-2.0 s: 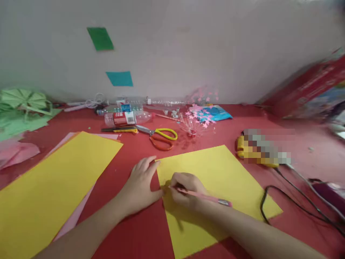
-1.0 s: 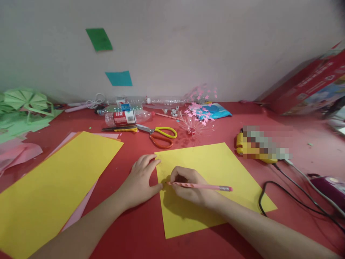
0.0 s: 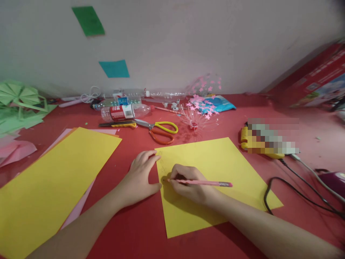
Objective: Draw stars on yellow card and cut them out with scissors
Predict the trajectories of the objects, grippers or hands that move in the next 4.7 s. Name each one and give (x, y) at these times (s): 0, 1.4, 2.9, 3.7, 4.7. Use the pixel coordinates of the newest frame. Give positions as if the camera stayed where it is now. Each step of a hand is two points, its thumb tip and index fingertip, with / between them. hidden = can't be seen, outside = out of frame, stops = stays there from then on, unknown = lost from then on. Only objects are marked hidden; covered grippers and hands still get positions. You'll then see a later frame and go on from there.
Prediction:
pink pencil: (199, 182) (201, 182) (204, 186) (202, 194) (205, 189)
left hand: (157, 182)/(162, 159) (162, 188)/(161, 158) unknown
right hand: (173, 182)/(176, 184) (176, 184)/(179, 185) (178, 180)/(180, 183) (175, 187)/(175, 192) (177, 190)/(177, 190)

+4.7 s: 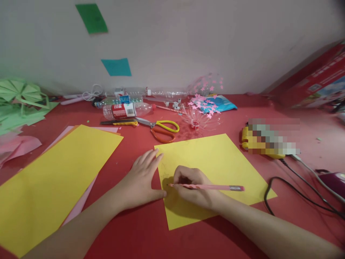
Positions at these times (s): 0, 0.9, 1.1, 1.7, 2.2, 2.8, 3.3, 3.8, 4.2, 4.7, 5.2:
pink pencil: (206, 187) (206, 196) (206, 194) (210, 193) (206, 194) (206, 197) (212, 196) (210, 203) (210, 206) (214, 197) (207, 198)
left hand: (165, 192)/(163, 156) (164, 199)/(161, 157) unknown
right hand: (178, 188)/(178, 188) (178, 191)/(178, 193) (179, 187)/(179, 190) (182, 195)/(184, 194) (178, 193)/(180, 195) (176, 191)/(176, 194) (181, 190)/(184, 192) (180, 195)/(181, 198) (178, 198)/(178, 203) (181, 191)/(180, 190) (178, 201)/(177, 204)

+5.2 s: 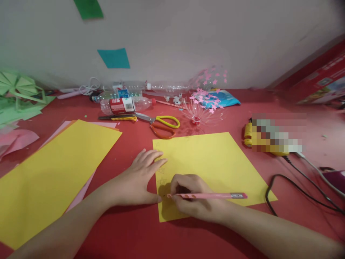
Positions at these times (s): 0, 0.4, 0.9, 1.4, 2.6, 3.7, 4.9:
pink pencil: (208, 196) (205, 203) (207, 202) (210, 203) (205, 208) (215, 212) (219, 184)
left hand: (161, 199)/(168, 162) (161, 188)/(168, 162) (164, 188)/(169, 162) (162, 189)/(168, 163) (162, 217)/(167, 162) stops
right hand: (178, 198)/(177, 201) (175, 204)/(176, 208) (176, 196)/(177, 201) (179, 200)/(181, 204) (171, 201)/(174, 207) (181, 202)/(183, 204) (178, 180)/(180, 186)

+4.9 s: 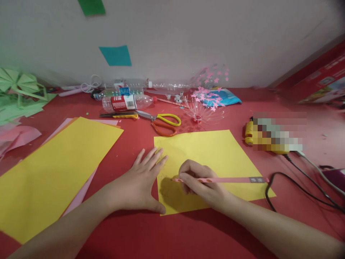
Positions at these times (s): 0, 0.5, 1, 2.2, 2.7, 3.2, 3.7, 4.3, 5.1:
pink pencil: (220, 180) (212, 207) (208, 205) (212, 203) (208, 210) (214, 211) (216, 212) (214, 222) (212, 216)
right hand: (179, 176)/(181, 182) (180, 207)/(177, 209) (178, 206)/(176, 210) (181, 209)/(184, 209) (174, 205)/(173, 209) (180, 204)/(180, 206) (183, 204)/(181, 207) (178, 214)/(176, 220) (178, 212)/(177, 218)

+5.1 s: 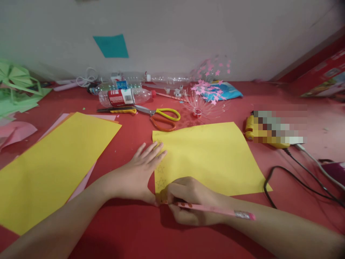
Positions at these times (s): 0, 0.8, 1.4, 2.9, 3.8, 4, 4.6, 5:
pink pencil: (210, 209) (201, 179) (195, 163) (190, 140) (193, 146) (192, 149) (192, 145) (192, 145)
yellow card sheet: (205, 162) (203, 171) (202, 171) (204, 179) (209, 175) stops
left hand: (161, 204)/(166, 152) (151, 152)/(156, 145) (152, 149)/(159, 142) (154, 156)/(156, 150) (153, 149)/(161, 149) stops
right hand: (177, 205)/(176, 211) (175, 164)/(169, 163) (178, 152)/(174, 152) (170, 145)/(170, 145) (173, 148)/(176, 150) (174, 150)/(172, 150) (172, 148)/(175, 149) (173, 148)/(176, 149)

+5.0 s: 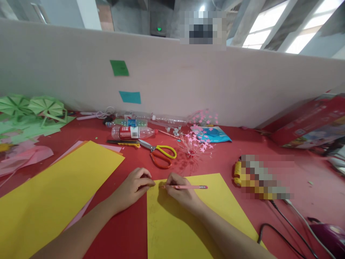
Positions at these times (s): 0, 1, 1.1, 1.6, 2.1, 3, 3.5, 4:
pink pencil: (185, 187) (187, 187) (187, 187) (186, 188) (183, 191) (187, 191) (184, 197) (191, 179)
right hand: (167, 187)/(170, 189) (171, 187)/(174, 188) (172, 187)/(174, 188) (169, 187)/(173, 189) (165, 187)/(168, 190) (171, 187)/(174, 190) (167, 191)/(168, 194) (174, 171)/(176, 179)

